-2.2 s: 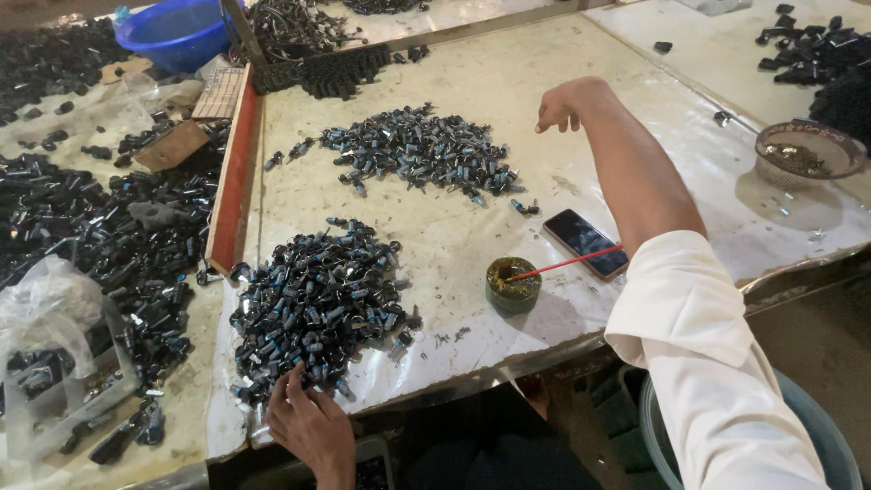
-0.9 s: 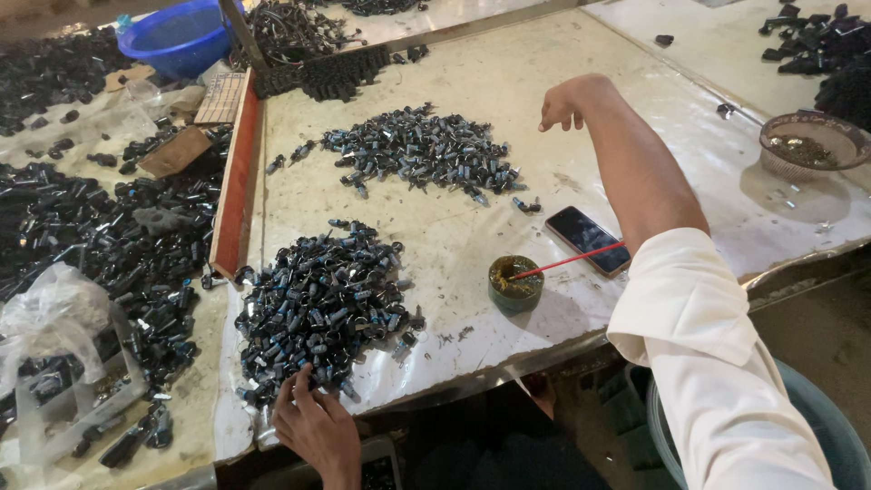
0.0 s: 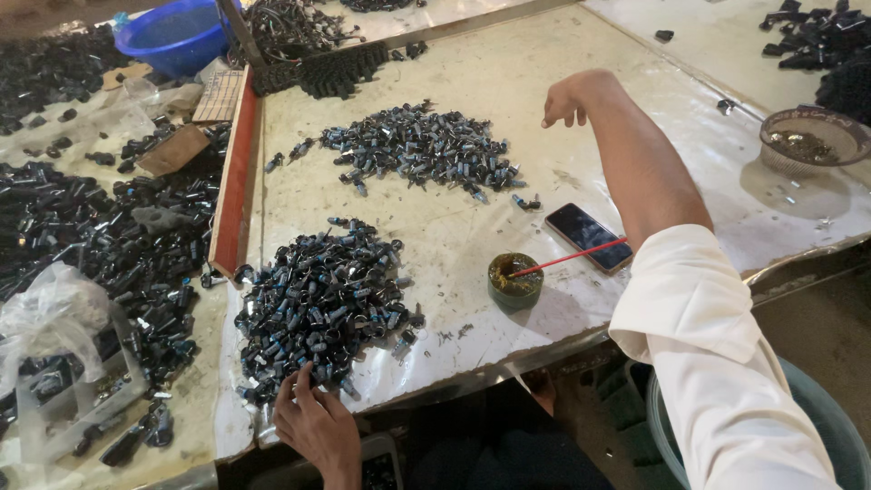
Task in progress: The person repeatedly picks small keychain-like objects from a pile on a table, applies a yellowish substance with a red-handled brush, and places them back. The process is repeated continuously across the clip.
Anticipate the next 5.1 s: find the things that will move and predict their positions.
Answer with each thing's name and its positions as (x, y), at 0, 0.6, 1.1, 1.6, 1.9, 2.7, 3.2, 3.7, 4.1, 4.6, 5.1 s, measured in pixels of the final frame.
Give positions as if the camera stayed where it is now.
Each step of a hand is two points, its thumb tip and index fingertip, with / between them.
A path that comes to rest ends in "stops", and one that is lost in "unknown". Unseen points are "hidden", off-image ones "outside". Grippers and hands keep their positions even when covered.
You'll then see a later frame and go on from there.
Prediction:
black cloth: hidden hidden hidden hidden hidden (557, 90) (506, 75) (232, 289) (353, 406) (348, 452) (395, 437)
left hand: (321, 392)/(308, 367) (321, 392)/(310, 367) (321, 393)/(311, 368) (321, 393)/(311, 368) (322, 394)/(312, 369) (314, 396)/(310, 367) (320, 381)/(302, 363) (233, 397)/(142, 386) outside outside/(292, 452) (391, 451)/(376, 442)
right hand: (534, 139)/(540, 126) (538, 141)/(544, 126) (548, 144)/(552, 129) (548, 141)/(551, 120) (551, 134)/(547, 87) outside/(573, 38) outside (279, 361)/(222, 306) (424, 354)/(403, 330) (365, 471)/(328, 444) (402, 446)/(373, 419)

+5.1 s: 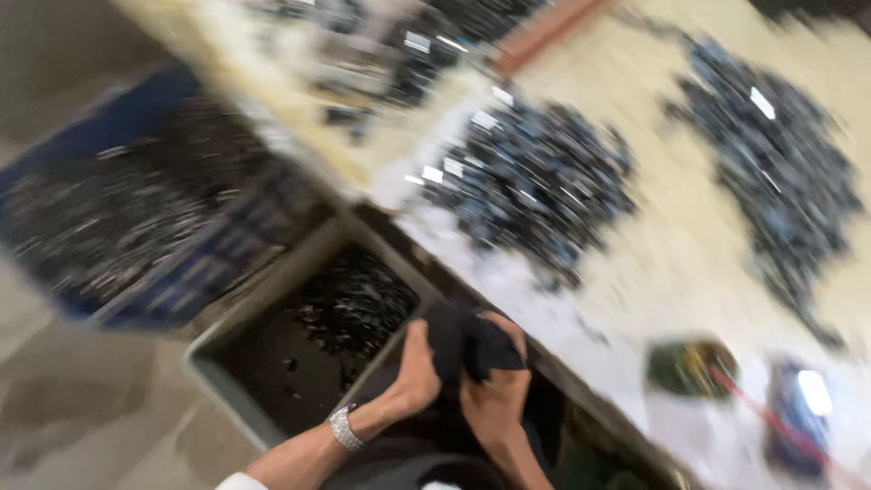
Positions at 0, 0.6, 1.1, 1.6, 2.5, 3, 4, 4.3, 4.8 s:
black cloth: (465, 343) (520, 329) (504, 339) (509, 332) (515, 439) (448, 185) (418, 31) (444, 69) (444, 69)
left hand: (446, 338)/(444, 317) (488, 352)/(490, 310) (481, 356)/(495, 311) (499, 346)/(515, 332) (489, 435)/(510, 416) (425, 199)/(444, 163) (428, 63)/(438, 23) (531, 259)/(537, 248) (533, 294)/(537, 275)
right hand: (471, 365)/(478, 327) (477, 373)/(497, 328) (523, 378)/(530, 330) (526, 370)/(553, 328) (500, 416)/(502, 410) (530, 434)/(534, 427) (546, 441)/(530, 457) (584, 406)/(592, 390) (566, 354)/(585, 332)

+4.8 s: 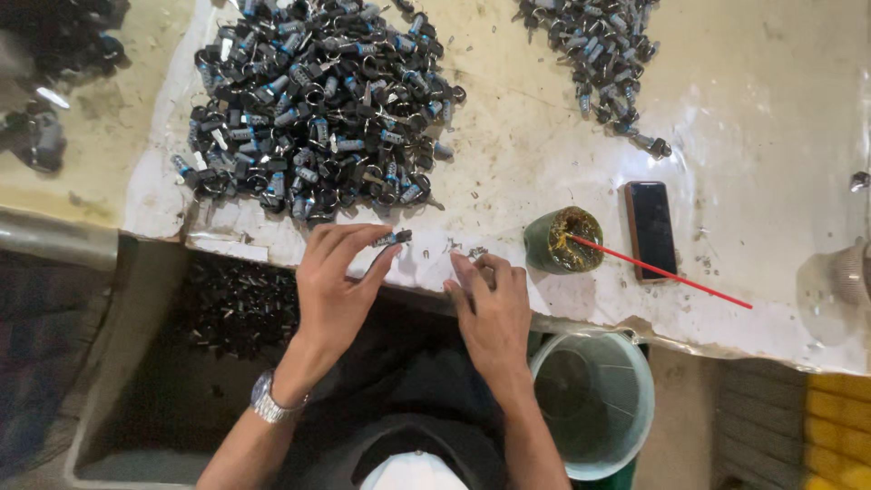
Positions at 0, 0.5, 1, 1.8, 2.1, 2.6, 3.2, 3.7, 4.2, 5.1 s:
red-handled brush: (659, 271) (659, 271) (659, 271) (659, 271) (659, 271) (679, 298) (588, 349) (647, 300) stops
grey-blue lock cylinder with key: (393, 238) (377, 275) (412, 281) (477, 345) (479, 348) (470, 324) (482, 317) hidden hidden hidden
grey-blue lock cylinder with key: (411, 193) (411, 193) (411, 193) (411, 193) (411, 193) (411, 193) (411, 193) (411, 193) (412, 197) (477, 331)
left hand: (391, 250)/(384, 230) (370, 282)/(366, 255) (402, 288)/(409, 263) (473, 362)/(476, 333) (470, 361)/(477, 339) (468, 339)/(470, 314) (481, 331)/(483, 304) (356, 309)/(355, 287) (412, 213)/(402, 200) (471, 349)/(473, 319)
right hand: (453, 284)/(461, 256) (457, 263)/(458, 253) (451, 293)/(455, 262) (489, 347)/(500, 343) (491, 347)/(507, 340) (675, 301)/(676, 294) (614, 360)/(607, 356) (636, 303)/(627, 298) (461, 311)/(470, 284) (495, 332)/(500, 323)

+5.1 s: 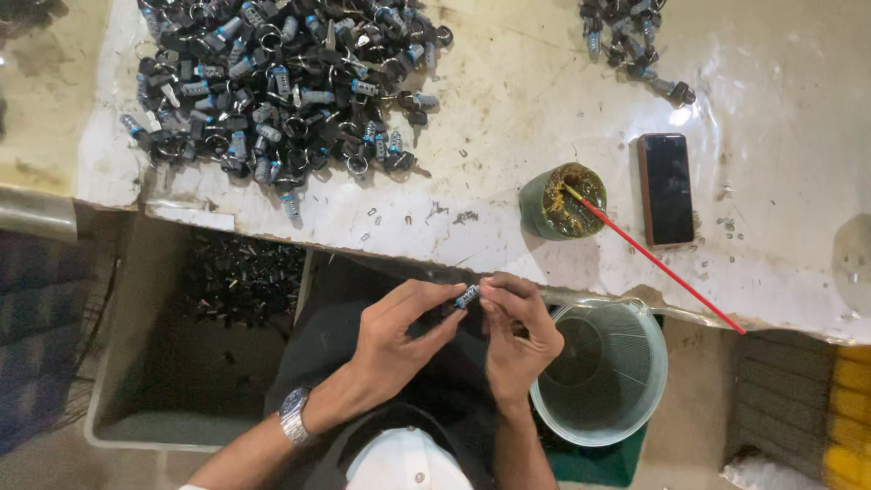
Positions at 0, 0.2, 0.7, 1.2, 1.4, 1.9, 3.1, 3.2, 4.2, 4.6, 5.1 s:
grey-blue lock cylinder with key: (465, 297) (465, 297) (473, 300) (418, 265) (404, 267) (419, 269) (461, 295) (468, 298) (318, 265) hidden hidden
left hand: (456, 316)/(456, 283) (458, 316)/(457, 286) (462, 319)/(466, 288) (417, 283)/(412, 257) (403, 281)/(395, 256) (416, 289)/(409, 260) (453, 311)/(455, 284) (456, 312)/(458, 285) (337, 285)/(327, 259) (382, 164)/(364, 136) (369, 211)/(355, 185)
right hand: (484, 298)/(489, 288) (479, 296)/(489, 288) (484, 303)/(497, 296) (458, 270)/(468, 241) (441, 258)/(452, 224) (475, 257)/(483, 249) (650, 270)/(658, 259) (669, 276)/(671, 267) (659, 280)/(653, 274) (525, 289)/(525, 278) (452, 273)/(460, 248)

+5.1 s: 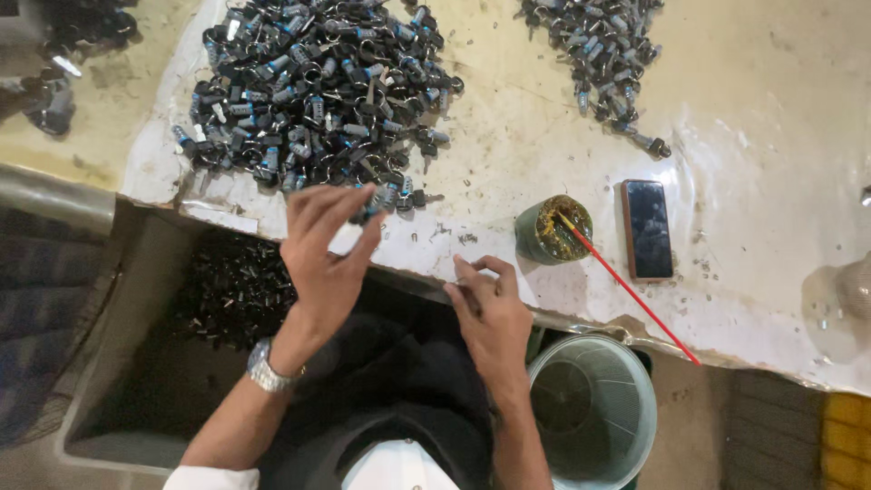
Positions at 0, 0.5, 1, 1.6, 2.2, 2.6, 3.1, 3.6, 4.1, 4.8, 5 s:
red-handled brush: (627, 287) (627, 287) (627, 287) (648, 308) (558, 326) (620, 294) stops
grey-blue lock cylinder with key: (373, 204) (460, 319) (467, 319) (461, 303) (457, 293) hidden hidden hidden hidden hidden hidden
grey-blue lock cylinder with key: hidden (406, 193) (406, 193) (406, 193) (406, 193) (406, 193) (411, 204) (399, 217) (463, 313) (467, 323) (460, 317)
left hand: (386, 222)/(377, 197) (453, 335)/(457, 304) (450, 336)/(463, 307) (457, 320)/(458, 291) (454, 310)/(453, 283) (352, 282)/(349, 257) (416, 213)/(407, 200) (402, 226)/(395, 209) (456, 328)/(456, 299) (459, 339)/(459, 312) (455, 336)/(457, 303)
right hand: (453, 288)/(462, 265) (474, 323)/(483, 317) (473, 328)/(486, 321) (649, 312)/(651, 305) (589, 341)/(585, 332) (617, 300)/(612, 295) (460, 293)/(468, 272) (450, 276)/(454, 267) (476, 320)/(485, 311) (480, 326)/(502, 314) (578, 309)/(587, 302)

